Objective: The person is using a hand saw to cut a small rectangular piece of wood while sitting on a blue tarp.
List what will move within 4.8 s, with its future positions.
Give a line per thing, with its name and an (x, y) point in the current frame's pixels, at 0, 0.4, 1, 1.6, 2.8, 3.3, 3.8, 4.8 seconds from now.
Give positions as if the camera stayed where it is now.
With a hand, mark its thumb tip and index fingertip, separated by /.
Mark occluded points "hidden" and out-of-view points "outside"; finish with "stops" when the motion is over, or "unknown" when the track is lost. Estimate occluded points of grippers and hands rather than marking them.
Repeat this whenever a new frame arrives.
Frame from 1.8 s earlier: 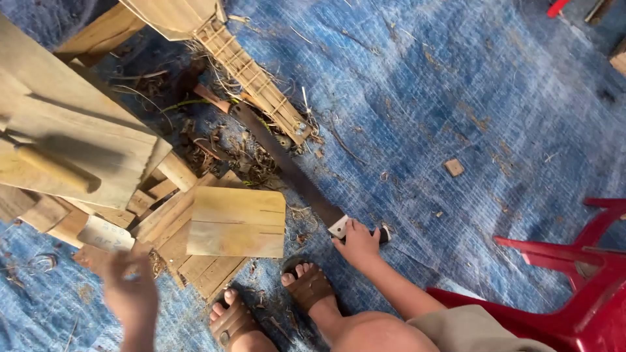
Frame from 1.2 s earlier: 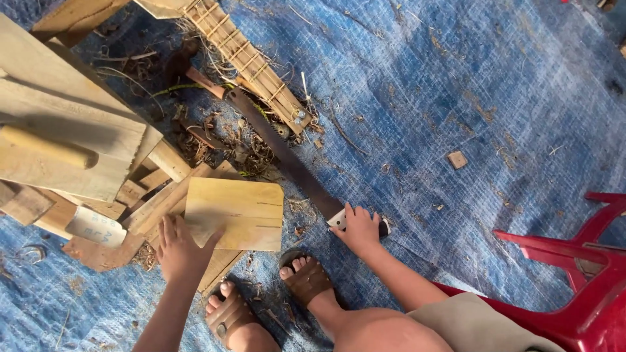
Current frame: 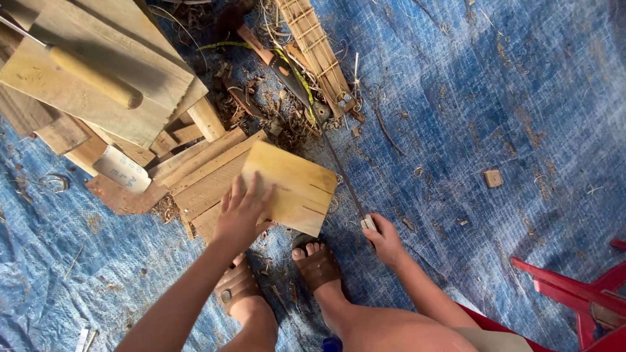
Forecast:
hand saw with black handle: (342, 173) (336, 176) (312, 170) (311, 171) (312, 165) (312, 164) (310, 176) (312, 170)
left hand: (273, 224)/(273, 184) (278, 204)/(277, 174) (297, 217)/(277, 166) (298, 217)/(279, 166) (298, 217)/(284, 167) (297, 217)/(283, 170) (303, 186)/(273, 156) (292, 181)/(274, 157)
right hand: (364, 224)/(361, 218) (359, 225)/(354, 218) (347, 205)/(336, 219) (346, 205)/(338, 222) (347, 207)/(334, 218) (347, 210)/(335, 215) (338, 214)/(329, 222) (346, 212)/(336, 220)

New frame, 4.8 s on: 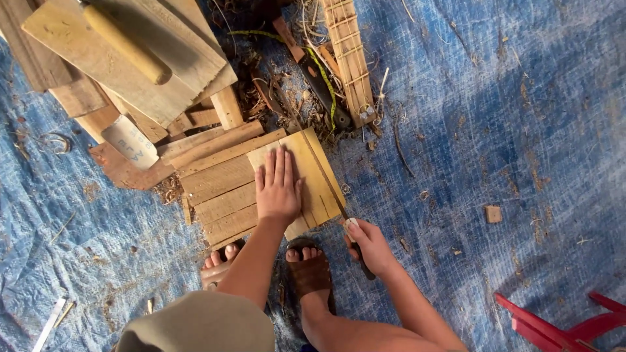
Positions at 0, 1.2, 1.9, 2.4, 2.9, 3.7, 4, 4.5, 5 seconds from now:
right hand: (352, 221)/(340, 227) (365, 235)/(353, 228) (364, 238)/(352, 232) (364, 241)/(351, 234) (359, 233)/(347, 230) (348, 211)/(335, 214) (348, 210)/(338, 217) (350, 216)/(339, 228) (345, 206)/(343, 227)

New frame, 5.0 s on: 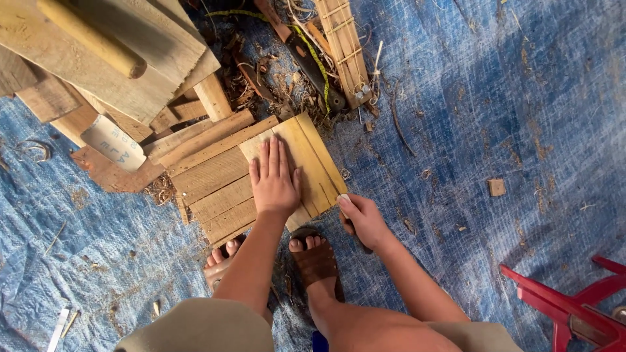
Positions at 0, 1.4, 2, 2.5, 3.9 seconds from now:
right hand: (341, 195)/(340, 216) (343, 196)/(333, 205) (349, 196)/(338, 204) (352, 192)/(349, 212) (347, 191)/(339, 209)

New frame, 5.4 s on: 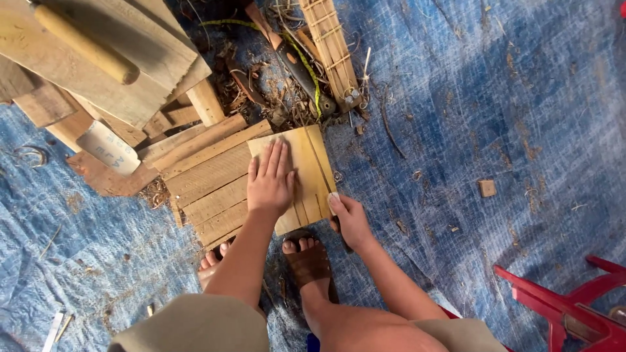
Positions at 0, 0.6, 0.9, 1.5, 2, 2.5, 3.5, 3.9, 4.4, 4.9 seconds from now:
right hand: (333, 195)/(326, 209) (330, 192)/(326, 211) (329, 191)/(323, 209) (330, 188)/(328, 209) (332, 191)/(327, 211) (334, 191)/(326, 205) (337, 205)/(333, 220) (336, 196)/(332, 221) (330, 188)/(325, 209) (331, 185)/(324, 201)

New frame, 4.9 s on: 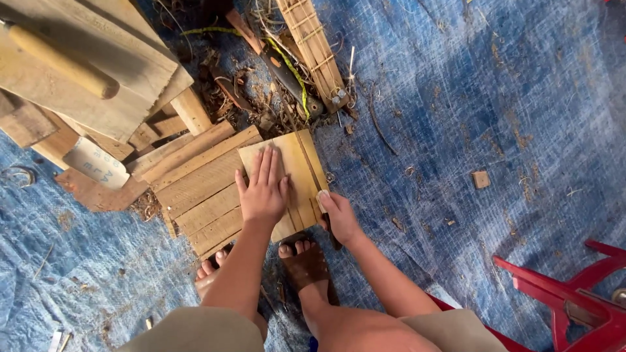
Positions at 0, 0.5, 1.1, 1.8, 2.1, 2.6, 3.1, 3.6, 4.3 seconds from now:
hand saw with black handle: (307, 158) (310, 157) (311, 157) (314, 138) (315, 140) (315, 137) (314, 135) (318, 147) (324, 154)
left hand: (287, 179)/(276, 151) (288, 179)/(278, 151) (287, 178)/(278, 151) (279, 175)/(265, 149) (280, 175)/(261, 151) (280, 175)/(261, 151) (280, 175)/(257, 151) stops
right hand: (322, 190)/(316, 206) (326, 191)/(319, 203) (324, 193)/(319, 207) (340, 196)/(327, 207) (340, 199)/(329, 207) (340, 197)/(328, 205) (339, 196)/(325, 204) (339, 200)/(330, 206) (344, 203)/(334, 206)

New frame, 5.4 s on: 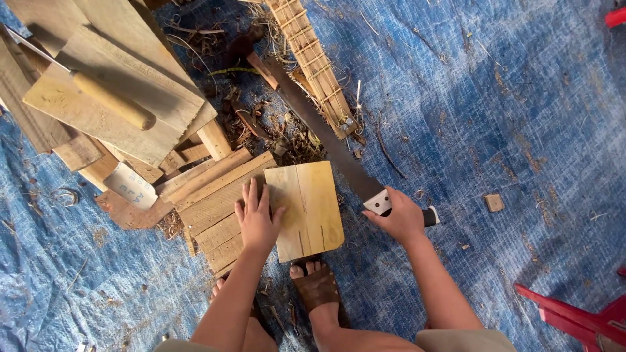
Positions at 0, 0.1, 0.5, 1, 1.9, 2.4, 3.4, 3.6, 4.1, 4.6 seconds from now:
hand saw with black handle: (335, 150) (337, 150) (332, 150) (321, 154) (333, 166) stops
small yellowish rectangular wood board: (304, 211) (304, 212) (306, 211) (300, 211) (264, 220) (259, 231) (264, 218) stops
metal file with wooden handle: (88, 86) (88, 86) (88, 86) (88, 86) (100, 97) (221, 184) (316, 220) (314, 217) (320, 216) (321, 216)
left hand: (285, 209)/(266, 186) (284, 208)/(267, 186) (284, 206)/(269, 182) (286, 211)/(264, 176) (165, 112)/(154, 129) (251, 220)/(245, 215) (258, 276)/(258, 217) stops
right hand: (366, 212)/(386, 188) (366, 210)/(387, 186) (363, 214)/(383, 190) (352, 209)/(369, 188) (292, 248)/(299, 241) (306, 206)/(300, 195) (311, 215)/(322, 208) (311, 215)/(322, 207) (316, 214)/(326, 207) (321, 215)/(329, 207)

